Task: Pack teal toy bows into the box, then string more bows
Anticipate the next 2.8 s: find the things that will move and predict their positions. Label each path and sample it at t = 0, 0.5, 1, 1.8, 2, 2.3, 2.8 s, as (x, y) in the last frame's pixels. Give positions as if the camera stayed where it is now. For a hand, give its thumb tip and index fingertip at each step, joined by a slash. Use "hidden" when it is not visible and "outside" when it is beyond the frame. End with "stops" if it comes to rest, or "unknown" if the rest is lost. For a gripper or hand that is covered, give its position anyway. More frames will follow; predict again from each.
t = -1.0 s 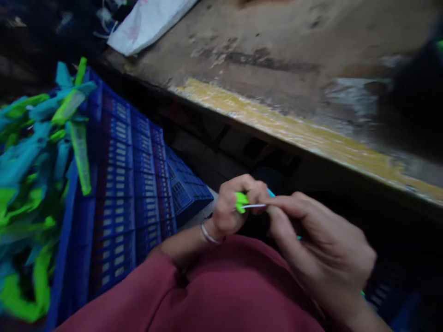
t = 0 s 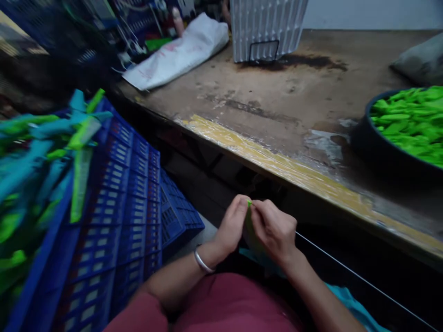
teal and green toy bow: (311, 281) (320, 291) (358, 308) (360, 304) (361, 303) (358, 302) (354, 304)
white bowstring: (339, 264) (375, 278) (382, 280) (379, 278) (375, 277) (374, 275) (368, 273)
left hand: (247, 197)/(252, 206) (257, 201)/(260, 202) (266, 211)/(264, 216) (273, 211)/(265, 222) (272, 212)/(266, 221) (271, 215)/(264, 224) (270, 212)/(260, 224)
right hand: (253, 206)/(249, 205) (300, 201)/(296, 205) (274, 216)/(274, 224) (280, 218)/(272, 223) (274, 214)/(274, 217) (276, 219)/(269, 219) (280, 220)/(275, 219)

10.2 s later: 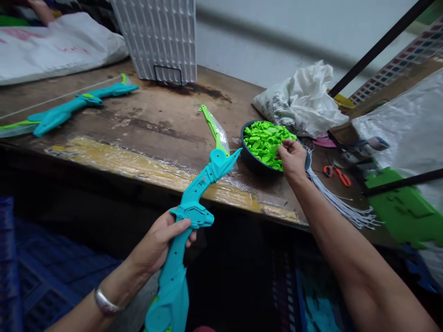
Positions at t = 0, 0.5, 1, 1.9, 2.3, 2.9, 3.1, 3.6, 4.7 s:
teal and green toy bow: (190, 215) (200, 208) (208, 215) (188, 217) (177, 219) (189, 228) (191, 233) (192, 238) (172, 209)
green plastic cap: (281, 148) (213, 209) (218, 216) (196, 220) (186, 221) (196, 230) (200, 235) (199, 240) (161, 208)
left hand: (196, 218)/(193, 220) (209, 213)/(202, 206) (218, 219)/(213, 212) (199, 218)/(193, 216) (187, 221)/(180, 218) (194, 227)/(191, 229) (198, 232)/(194, 233) (201, 240)/(196, 236) (171, 199)/(178, 203)
right hand: (280, 144)/(283, 140) (218, 214)/(218, 212) (227, 213)/(225, 217) (201, 219)/(199, 209) (190, 219)/(186, 208) (199, 242)/(206, 221) (208, 242)/(206, 236) (206, 248)/(207, 236) (259, 151)/(258, 151)

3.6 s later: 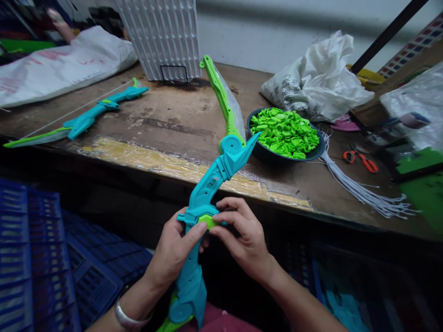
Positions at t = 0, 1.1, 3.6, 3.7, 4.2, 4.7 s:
teal and green toy bow: (201, 219) (181, 193) hidden (178, 184) (185, 176) (209, 212)
green plastic cap: (207, 221) (172, 192) hidden hidden (173, 177) (210, 218)
green plastic cap: hidden (268, 139) (177, 184) (178, 184) (197, 176) hidden
left hand: (208, 221)/(206, 220) (180, 184)/(187, 189) unknown
right hand: (214, 228)/(214, 218) (268, 139)/(267, 140) (184, 190)/(174, 186) (187, 186)/(176, 184) (168, 210)/(183, 178) (208, 226)/(212, 196)

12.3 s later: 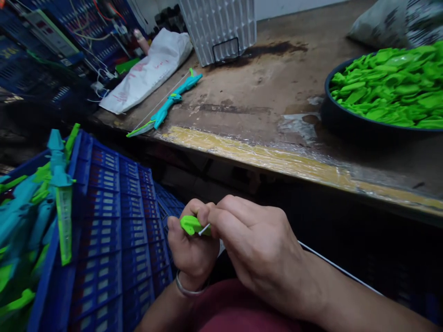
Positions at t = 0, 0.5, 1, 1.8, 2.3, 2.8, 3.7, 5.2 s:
teal and green toy bow: (204, 232) (195, 232) (195, 227) (196, 224) (206, 199) (226, 219) (272, 265) (274, 269)
white bowstring: (325, 260) (317, 264) (315, 256) (312, 249) (320, 236) (247, 193) (238, 191) (248, 208)
left hand: (172, 213)/(204, 228) (175, 216)/(202, 228) (176, 212)/(204, 224) (179, 209)/(207, 219) (200, 195)/(217, 209) unknown
right hand: (220, 228)/(209, 235) (199, 228)/(203, 233) (209, 225)/(204, 228) (202, 219)/(206, 229) (211, 213)/(210, 220) (240, 159)/(235, 172) (231, 191)/(241, 192) (241, 195)/(245, 202)

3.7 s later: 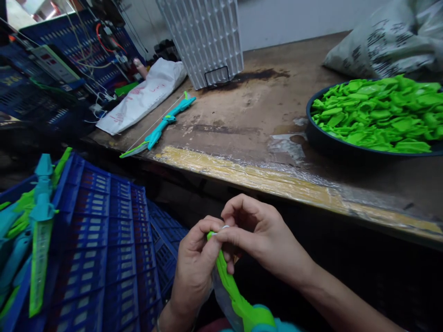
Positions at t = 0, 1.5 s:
white bowstring: (223, 230) (237, 244)
right hand: (214, 233)/(227, 229) (229, 227)/(233, 237)

